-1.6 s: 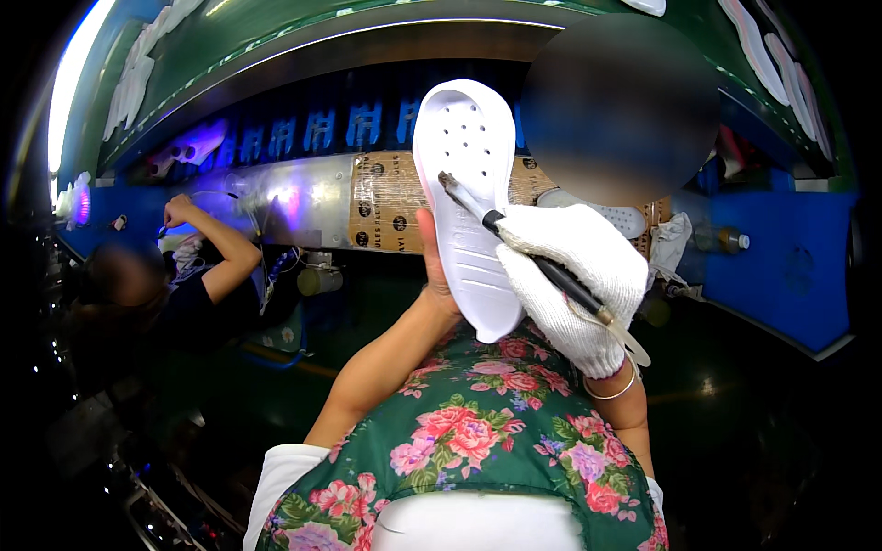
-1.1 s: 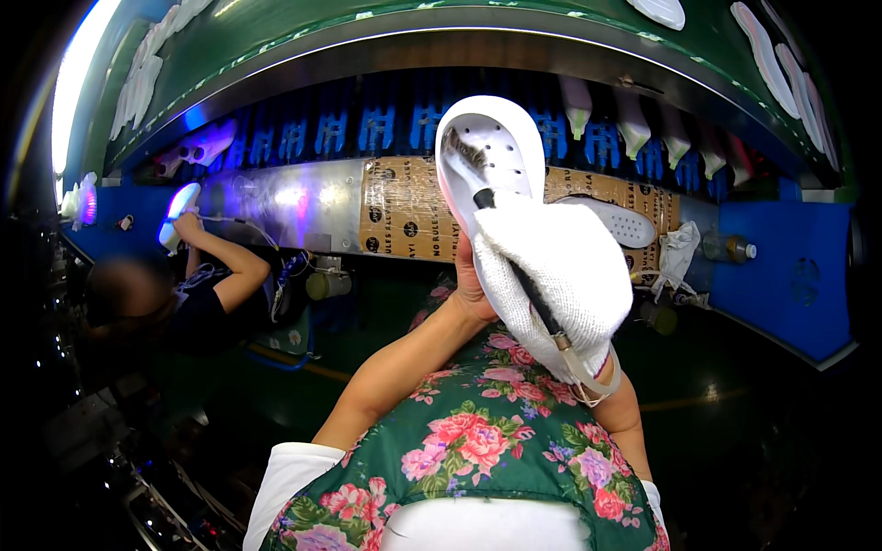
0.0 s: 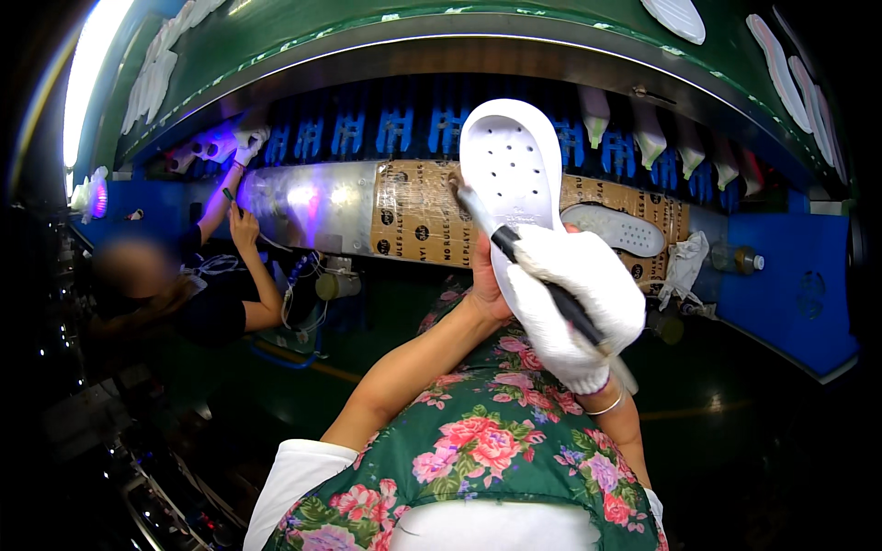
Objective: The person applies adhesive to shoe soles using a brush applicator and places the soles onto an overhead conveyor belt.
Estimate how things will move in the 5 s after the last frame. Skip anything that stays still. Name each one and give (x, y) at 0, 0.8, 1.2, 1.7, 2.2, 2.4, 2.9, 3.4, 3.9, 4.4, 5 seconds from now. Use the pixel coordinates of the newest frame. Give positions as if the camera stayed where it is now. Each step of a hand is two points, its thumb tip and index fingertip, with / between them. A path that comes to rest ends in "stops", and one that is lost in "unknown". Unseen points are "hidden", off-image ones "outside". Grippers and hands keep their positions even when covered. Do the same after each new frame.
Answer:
black-handled adhesive brush: (531, 264) (562, 243) (538, 263) (535, 295) (523, 316) (538, 295) (529, 299) (601, 259) (667, 307) (600, 291) (617, 239)
white shoe sole: (515, 207) (500, 191) (490, 165) (492, 165) (524, 153) (543, 163) (577, 179) (542, 195) (644, 183) (746, 45) (746, 45)
white shoe sole: hidden hidden hidden hidden hidden hidden hidden hidden (708, 23) (708, 23) (432, 119)
left hand: (478, 228)/(550, 209) (438, 190)/(532, 169) (426, 172)/(533, 159) (410, 164)/(525, 146) (415, 134)/(548, 148) (439, 124)/(562, 155) (475, 126)/(580, 157) (488, 155)/(557, 173) (584, 165)/(660, 176) (725, 112)/(725, 69) (299, 68)/(305, 44)
right hand: (524, 268)/(532, 243) (545, 261)/(552, 241) (530, 277)/(533, 262) (520, 307)/(519, 288) (512, 321)/(507, 305) (525, 314)/(526, 293) (525, 314)/(527, 292) (594, 258)/(599, 238) (674, 325)/(681, 308) (608, 289)/(610, 278) (635, 248)/(630, 231)

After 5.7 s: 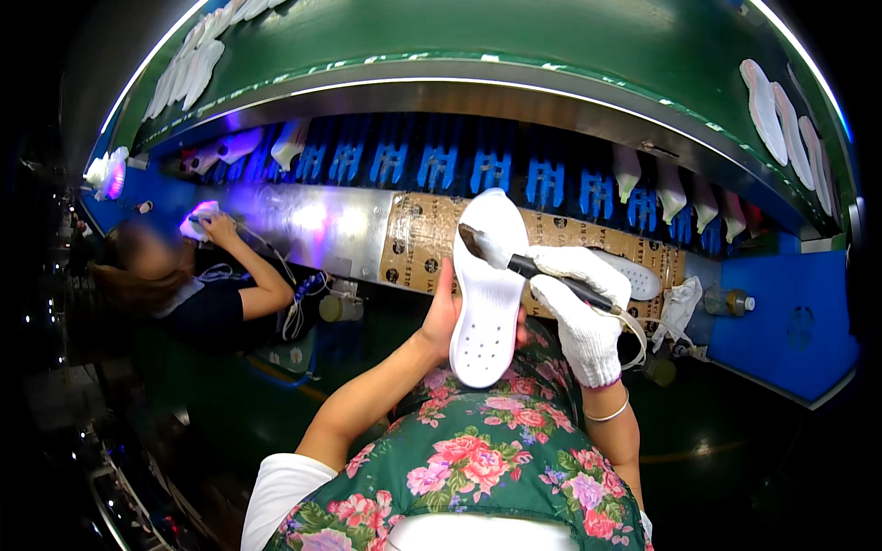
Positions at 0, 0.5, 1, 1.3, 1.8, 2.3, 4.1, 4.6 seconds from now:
black-handled adhesive brush: (537, 273) (523, 243) (479, 263) (481, 259) (453, 316) (452, 309) (481, 312) (511, 296)
white shoe sole: (488, 289) (484, 266) (461, 263) (442, 248) (417, 224) (410, 203) (494, 262) (501, 242)
left hand: (436, 256)/(521, 286) (428, 246)/(512, 236) (408, 240)/(490, 223) (382, 231)/(468, 206) (364, 226)/(473, 242) (351, 205)/(452, 212) (533, 224)/(519, 235) (529, 194)/(523, 229)
right hand: (535, 282)/(540, 261) (510, 243)/(510, 224) (481, 272)/(474, 254) (480, 271)/(471, 253) (454, 322)/(438, 305) (454, 326)/(444, 313) (476, 324)/(470, 314) (519, 295)/(517, 276)

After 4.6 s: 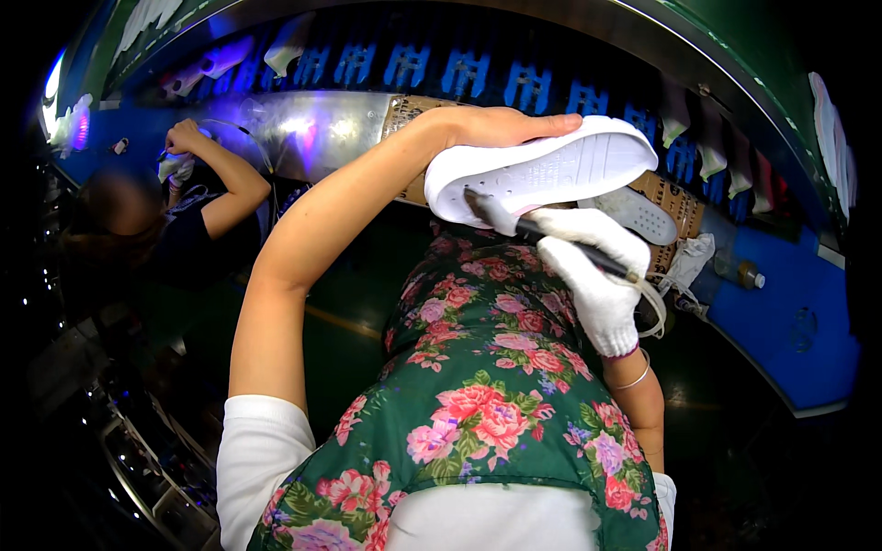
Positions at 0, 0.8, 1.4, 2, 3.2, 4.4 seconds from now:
black-handled adhesive brush: (551, 237) (613, 225) (630, 249) (614, 216) (601, 236) (553, 273)
white shoe sole: (540, 168) (549, 188) (551, 184) (566, 189) (553, 155) (523, 116)
left hand: (579, 118)/(555, 153) (541, 199)/(557, 199) (485, 166)/(566, 164) (503, 177)/(583, 183) (481, 145)/(590, 151) (441, 100)/(584, 115)
right hand: (561, 237)/(562, 214) (599, 227)/(601, 210) (618, 258)/(637, 234) (593, 240)/(609, 211) (589, 247)/(606, 223) (548, 280)/(550, 261)

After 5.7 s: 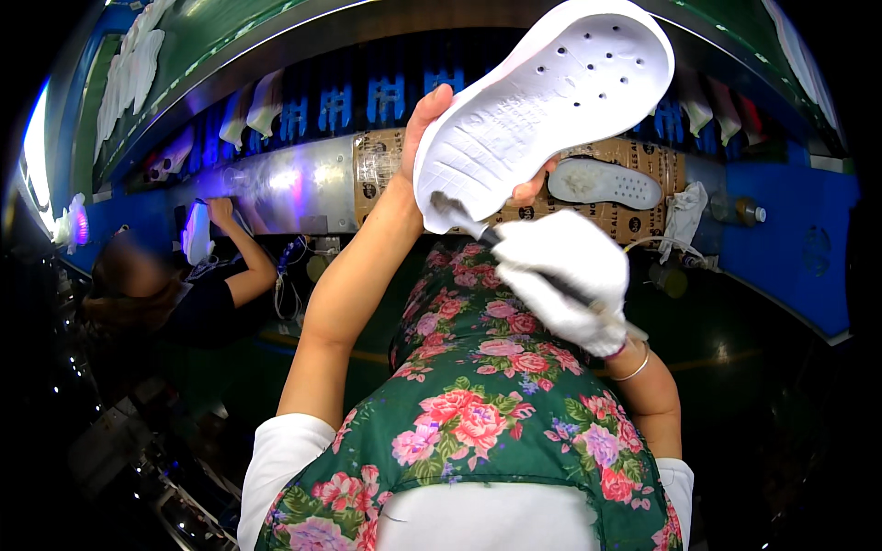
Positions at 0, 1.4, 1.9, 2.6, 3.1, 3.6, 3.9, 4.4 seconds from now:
black-handled adhesive brush: (517, 256) (528, 273) (604, 242) (767, 223) (719, 188) (647, 254) (608, 257) (577, 237)
white shoe sole: (535, 117) (494, 114) (550, 123) (582, 178) (577, 160) outside hidden hidden
left hand: (420, 82)/(544, 104) (412, 109)/(504, 104) (473, 130)/(543, 112) (535, 171)/(573, 162) (523, 111)/(599, 154) outside unknown
right hand: (509, 275)/(506, 253) (521, 286)/(512, 266) (624, 247)/(621, 233) (787, 268)/(784, 238) (743, 220)/(734, 194) (658, 278)/(662, 265) (618, 268)/(623, 258) (590, 248)/(594, 236)

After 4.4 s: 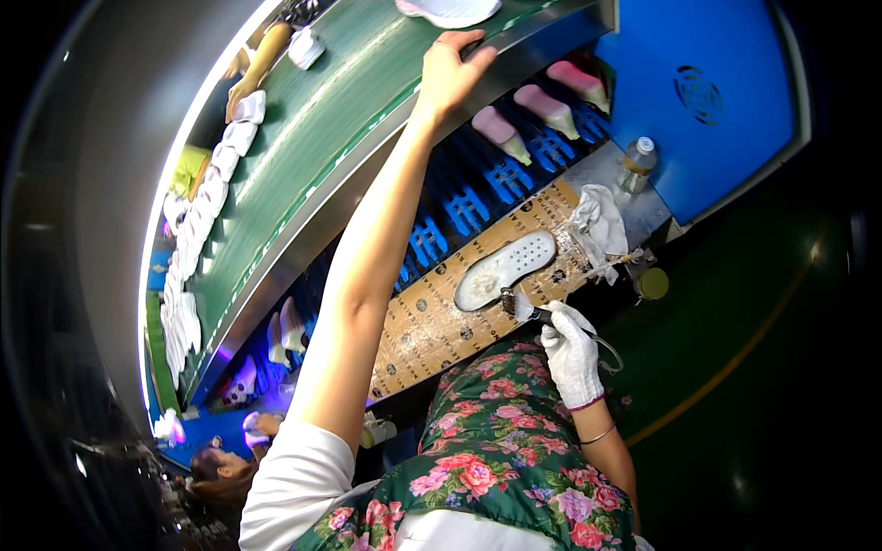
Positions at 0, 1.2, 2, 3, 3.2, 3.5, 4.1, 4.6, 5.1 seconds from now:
black-handled adhesive brush: (540, 314) (482, 285) (406, 297) (371, 361) (360, 367) (361, 369) (355, 360) (349, 390) (350, 403)
white shoe sole: hidden (201, 326) (217, 399) (405, 380) (387, 376) (385, 370) (391, 368) (369, 359) (330, 361)
left hand: (493, 54)/(477, 31) (222, 329)/(198, 331) (235, 412)/(228, 424) (367, 387)/(417, 355) (351, 387)/(398, 355) (347, 385)/(390, 342) (356, 381)/(379, 337) (328, 381)/(365, 326) (307, 381)/(357, 347)
right hand: (556, 314)/(554, 303) (486, 274)/(482, 271) (406, 286)/(403, 279) (378, 363)/(367, 347) (366, 372)/(356, 353) (368, 375)/(352, 364) (361, 366)/(344, 359) (368, 398)/(342, 399) (361, 407)/(337, 405)

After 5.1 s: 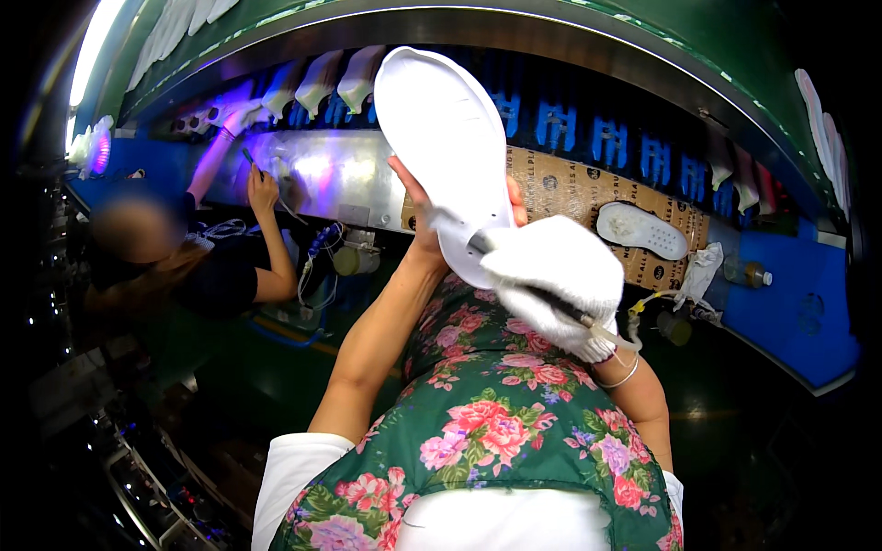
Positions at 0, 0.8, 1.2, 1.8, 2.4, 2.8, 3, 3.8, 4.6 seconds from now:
black-handled adhesive brush: (503, 264) (490, 274) (492, 285) (507, 277) (509, 288) (522, 268) (530, 268) (595, 206) (554, 227)
white shoe sole: (452, 165) (437, 138) (467, 138) (531, 183) (527, 202) (524, 213) (528, 205) (543, 192) (498, 191)
left hand: (381, 162)/(511, 183) (359, 136)/(488, 131) (386, 111)/(511, 119) (509, 120)/(552, 158) unknown
right hand: (502, 276)/(489, 256) (491, 288)/(481, 275) (496, 301)/(479, 287) (511, 300)/(493, 284) (507, 304)/(499, 285) (520, 280)/(515, 262) (526, 273)/(522, 254) (594, 213)/(598, 193) (550, 242)/(555, 220)

